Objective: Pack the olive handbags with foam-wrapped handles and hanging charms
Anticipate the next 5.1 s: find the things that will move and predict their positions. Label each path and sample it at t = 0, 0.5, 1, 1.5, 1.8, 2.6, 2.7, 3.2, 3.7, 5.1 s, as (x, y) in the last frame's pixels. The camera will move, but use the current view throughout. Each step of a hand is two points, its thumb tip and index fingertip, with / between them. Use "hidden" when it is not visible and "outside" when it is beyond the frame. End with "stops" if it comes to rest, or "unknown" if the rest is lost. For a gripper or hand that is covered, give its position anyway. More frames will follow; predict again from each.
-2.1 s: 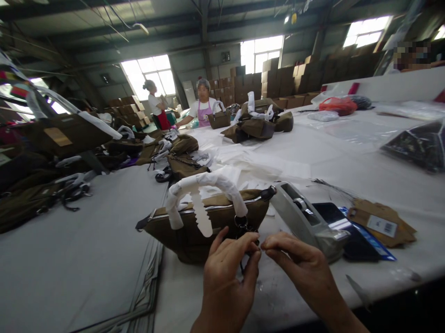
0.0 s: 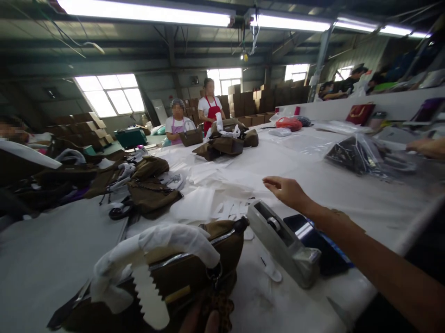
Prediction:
leopard-print charm with cord: hidden hidden (218, 313) (219, 320) (220, 312) (222, 311) (222, 309) (223, 312) (214, 304) hidden
white foam wrapping sheet: hidden (243, 183) (324, 283) (249, 321) outside outside outside outside outside (214, 326)
right hand: (265, 187)/(263, 183) (252, 182)/(253, 180) (337, 249)/(327, 245) (263, 311)/(251, 306) (241, 310)/(233, 317) (227, 309)/(219, 291) (226, 310)/(218, 290) (253, 290)/(234, 292) (217, 328)/(222, 326) (212, 317)/outside

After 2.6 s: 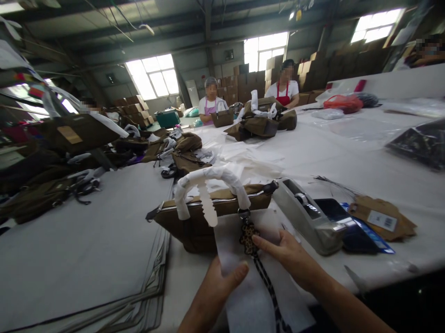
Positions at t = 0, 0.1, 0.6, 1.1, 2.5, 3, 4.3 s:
white foam wrapping sheet: (257, 268) (258, 267) (257, 267) (244, 260) (242, 243) (240, 251) (238, 250)
left hand: (244, 258)/(245, 247) (250, 251)/(249, 242) (245, 245)/(244, 244) (245, 251)/(232, 229) (250, 265)/(238, 228) (249, 250)/(240, 239) (243, 245)/(235, 240)
right hand: (253, 235)/(246, 229) (253, 236)/(246, 229) (275, 231)/(257, 233) (244, 245)/(247, 249) (243, 236)/(246, 252) (247, 239)/(250, 252) (343, 239)/(338, 247)

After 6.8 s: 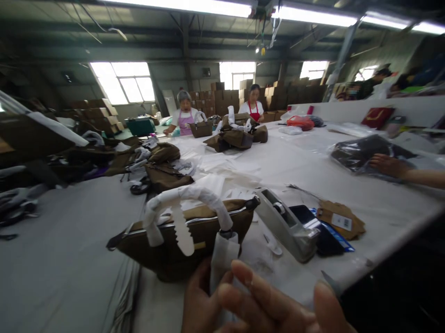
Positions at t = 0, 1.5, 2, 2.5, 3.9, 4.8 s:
white foam wrapping sheet: hidden (223, 285) (223, 288) (224, 287) (225, 280) (233, 281)

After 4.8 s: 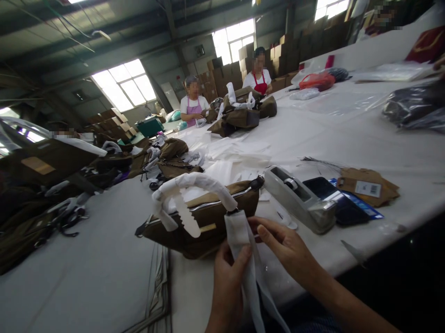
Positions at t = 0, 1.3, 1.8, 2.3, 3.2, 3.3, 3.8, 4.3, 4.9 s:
piece of clear tape: hidden hidden hidden (320, 197) (336, 222) (337, 232) (242, 250) hidden hidden
right hand: (256, 232)/(245, 223) (253, 267)/(251, 270) (314, 184)/(310, 195) (338, 197)/(329, 197) (335, 222)/(335, 222) (334, 231)/(333, 231) (253, 279)/(239, 249) (244, 262)/(252, 246) (263, 270)/(259, 250)

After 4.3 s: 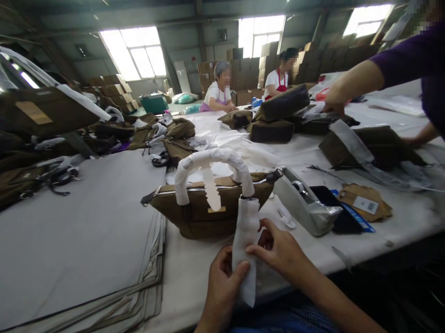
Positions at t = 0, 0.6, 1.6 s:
left hand: (249, 261)/(245, 250) (250, 258)/(236, 239) (255, 262)/(246, 240)
right hand: (246, 247)/(254, 234) (267, 256)/(262, 238) (265, 242)/(258, 234)

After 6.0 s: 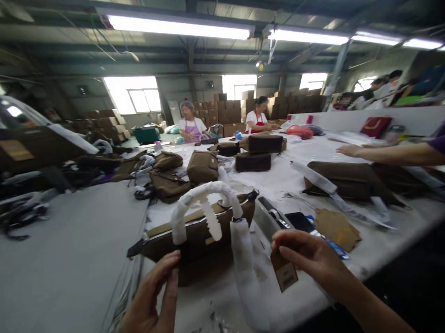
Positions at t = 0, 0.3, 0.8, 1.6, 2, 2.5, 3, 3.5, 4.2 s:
brown hang tag with barcode: (284, 268) (225, 276) (211, 263) (202, 266) (185, 276) (203, 268) (199, 263) (195, 268) (195, 269)
right hand: (278, 249)/(272, 241) (224, 255)/(217, 251) (198, 246)/(194, 248) (198, 249)/(194, 243) (200, 244)/(198, 249) (206, 241)/(204, 243) (204, 243)/(206, 246) (203, 246)/(206, 233) (202, 249)/(200, 238)

